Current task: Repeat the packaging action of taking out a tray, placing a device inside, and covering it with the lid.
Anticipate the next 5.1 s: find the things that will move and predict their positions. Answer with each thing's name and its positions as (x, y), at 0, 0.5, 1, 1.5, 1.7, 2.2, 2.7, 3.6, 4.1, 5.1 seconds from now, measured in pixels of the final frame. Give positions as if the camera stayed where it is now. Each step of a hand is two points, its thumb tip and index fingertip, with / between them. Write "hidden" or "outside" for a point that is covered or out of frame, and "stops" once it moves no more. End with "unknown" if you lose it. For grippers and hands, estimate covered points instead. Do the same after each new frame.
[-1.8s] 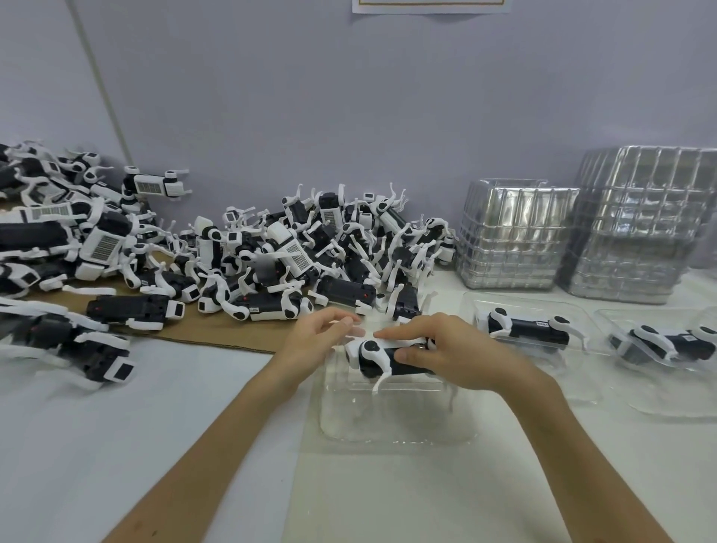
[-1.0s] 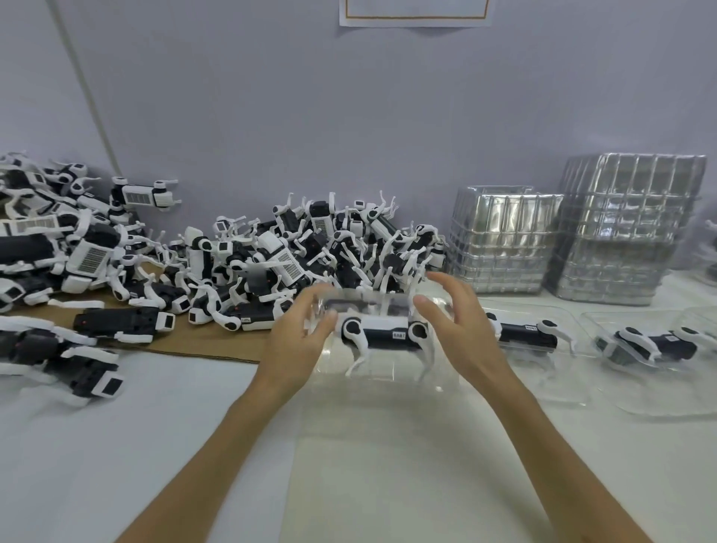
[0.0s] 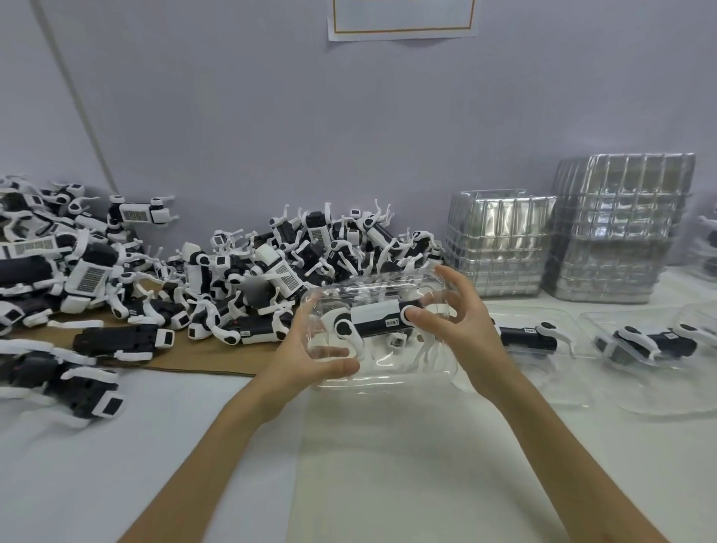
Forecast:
black and white robot dog toy: (376, 319) (371, 313) (386, 313) (331, 307) (333, 311) (341, 310) (380, 325) (506, 277) (515, 293) (527, 291)
clear plastic tray: (381, 333) (374, 324) (383, 320) (338, 320) (343, 324) (347, 324) (382, 335) (509, 287) (518, 308) (528, 306)
clear tray holding a robot dog toy: (524, 339) (524, 339) (524, 339) (524, 339) (539, 338) (573, 335) (559, 341) stops
clear tray holding a robot dog toy: (653, 345) (653, 345) (653, 345) (653, 345) (653, 345) (697, 342) (680, 329) stops
left hand: (361, 368)/(325, 285) (367, 356)/(320, 284) (384, 357)/(324, 285) (329, 333)/(291, 311) (328, 336)/(307, 325) (332, 336)/(313, 322) (365, 357)/(336, 312) (327, 310)/(335, 300) (328, 310)/(335, 303) (346, 335)/(363, 333)
right hand: (403, 310)/(432, 263) (414, 304)/(444, 267) (376, 343)/(390, 339) (422, 317)/(411, 303) (468, 344)/(438, 327) (519, 338)/(487, 315) (464, 297)/(454, 276) (520, 275)/(495, 264) (507, 267)/(490, 275) (480, 242)/(470, 191)

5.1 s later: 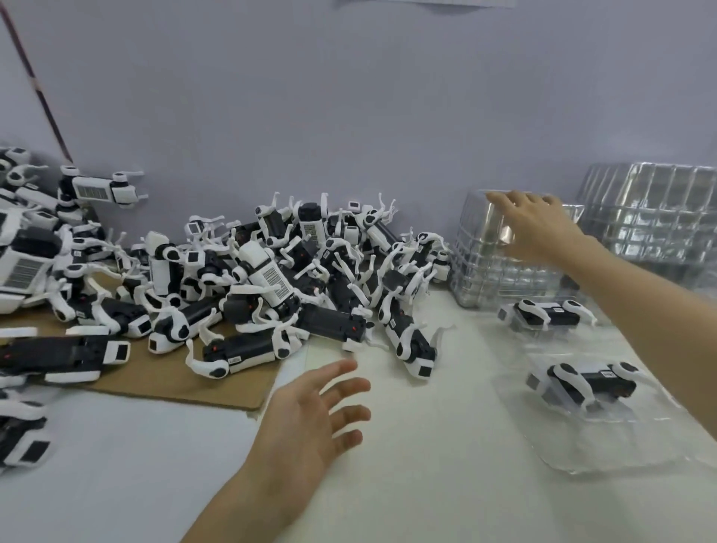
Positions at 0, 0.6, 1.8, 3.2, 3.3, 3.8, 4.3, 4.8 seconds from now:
bunch of nested clear trays: (518, 218) (582, 118) (414, 368) (426, 394) (426, 393) (424, 387) (419, 374) (417, 350)
left hand: (346, 376)/(365, 366) (350, 379)/(369, 371) (388, 390)/(409, 378) (396, 405)/(414, 427) (387, 399)/(411, 430) (393, 399)/(414, 405) (392, 404)/(410, 387) (384, 391)/(403, 388)
right hand: (497, 252)/(491, 193) (534, 168)/(552, 97) (389, 390)/(431, 289) (379, 419)/(433, 290) (375, 423)/(435, 288) (380, 408)/(441, 289) (385, 420)/(441, 295) (389, 406)/(442, 291)

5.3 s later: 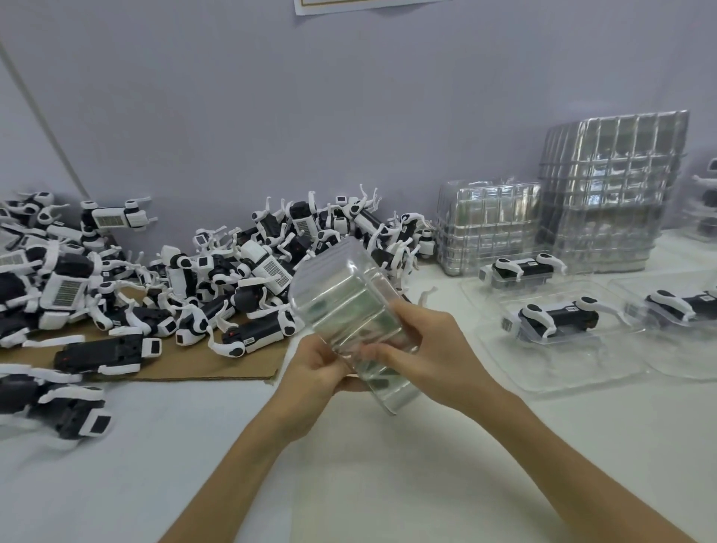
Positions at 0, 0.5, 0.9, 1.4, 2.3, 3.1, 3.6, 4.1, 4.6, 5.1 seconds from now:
bunch of nested clear trays: (354, 313) (353, 295) (330, 298) (322, 296) (228, 267) (456, 97) (493, 168) (494, 159) stops
clear plastic tray: hidden hidden (459, 229) (443, 257) (409, 369) (410, 366) (404, 365) (389, 370) (368, 306) (360, 304)
clear plastic tray: hidden hidden (459, 235) (443, 263) (409, 375) (411, 371) (405, 370) (389, 375) (366, 311) (359, 309)
left hand: (373, 350)/(383, 327) (357, 332)/(371, 325) (322, 320)/(331, 317) (284, 306)/(296, 303) (234, 292)/(238, 279) (364, 338)/(364, 328) (349, 339)/(340, 328) (332, 330)/(338, 355) (367, 330)/(381, 322) (362, 339)/(377, 330)
right hand: (360, 352)/(368, 328) (375, 330)/(400, 328) (462, 256)/(455, 241) (455, 260)/(468, 232) (403, 385)/(392, 364) (454, 155)/(466, 114) (485, 190)/(487, 151) (374, 406)/(370, 375) (378, 331)/(375, 318) (374, 335)/(367, 321)

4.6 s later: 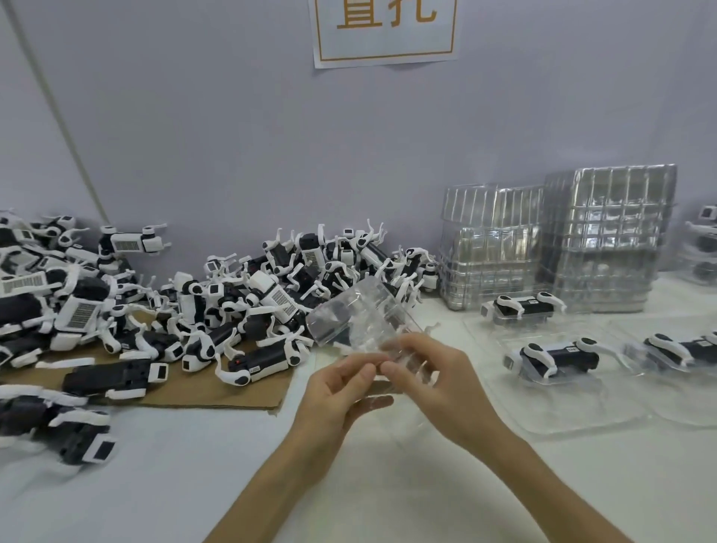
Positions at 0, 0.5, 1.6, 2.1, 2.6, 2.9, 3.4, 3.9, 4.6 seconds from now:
clear plastic tray: (375, 341) (368, 339) (366, 339) (352, 335) (477, 275) (477, 193) (510, 183) stops
clear plastic tray: (373, 346) (366, 344) (364, 343) (345, 339) (327, 335) (331, 342) (342, 350) (350, 331) (383, 426)
left hand: (374, 364)/(387, 357) (368, 374)/(383, 365) (367, 368)/(390, 350) (371, 371)/(364, 373) (293, 327)/(316, 348) (288, 326)/(312, 352) (301, 331)/(325, 356) (262, 329)/(312, 366) (339, 379)/(344, 374)
right hand: (384, 366)/(382, 353) (380, 370)/(374, 355) (387, 359)/(380, 343) (369, 378)/(374, 349) (482, 297)/(493, 279) (488, 241)/(499, 218) (404, 240)/(382, 214) (412, 372)/(390, 338) (407, 349)/(437, 334)

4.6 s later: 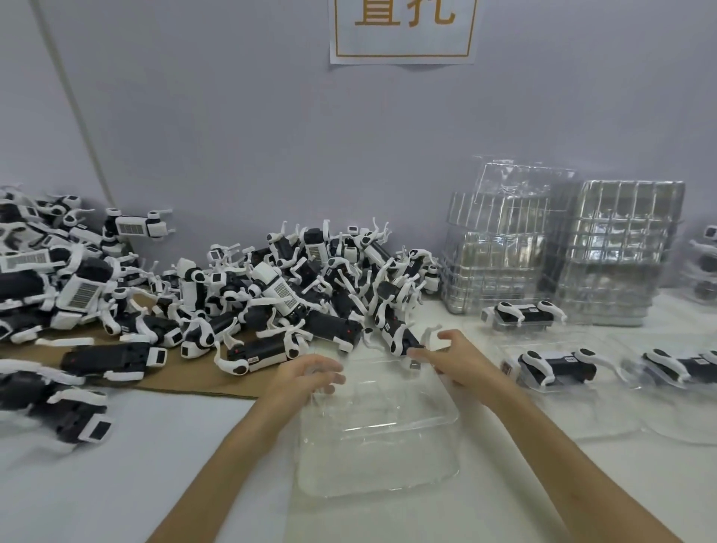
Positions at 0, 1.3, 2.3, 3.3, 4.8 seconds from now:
clear plastic tray: (379, 423) (373, 429) (378, 424) (371, 411) (406, 420)
black and white robot dog toy: (401, 340) (399, 376) (387, 385) (387, 373) (407, 382)
left hand: (338, 374)/(342, 370) (338, 367)/(343, 371) (324, 353)/(336, 375) (331, 353)/(342, 375) (360, 390)/(368, 354)
right hand: (406, 349)/(436, 336) (432, 316)/(451, 362) (435, 339)/(454, 375) (411, 346)/(424, 330) (419, 385)/(384, 342)

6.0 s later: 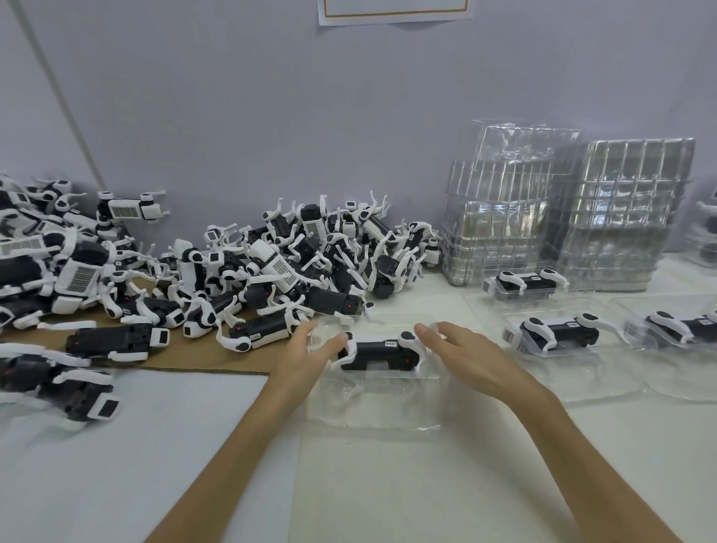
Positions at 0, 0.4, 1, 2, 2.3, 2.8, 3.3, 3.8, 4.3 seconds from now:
clear plastic tray: (378, 378) (373, 327) (373, 328) (380, 323) (370, 321) (370, 314) (392, 352) (423, 340) (396, 288)
black and white robot dog toy: (379, 353) (372, 315) (374, 316) (383, 321) (373, 314) (371, 304) (381, 338) (435, 325) (391, 283)
left hand: (346, 332)/(329, 314) (364, 343)/(335, 311) (363, 342)/(330, 302) (379, 349)/(329, 302) (361, 336)/(307, 298) (347, 327)/(308, 279) (341, 332)/(339, 310) (359, 332)/(369, 319) (336, 332)/(331, 309)
right hand: (417, 325)/(423, 340) (409, 318)/(424, 259) (413, 326)/(437, 275) (391, 378)/(368, 348) (377, 368)/(356, 347) (377, 363)/(366, 342) (384, 337)/(381, 348) (382, 359)/(373, 315) (415, 309)/(410, 274)

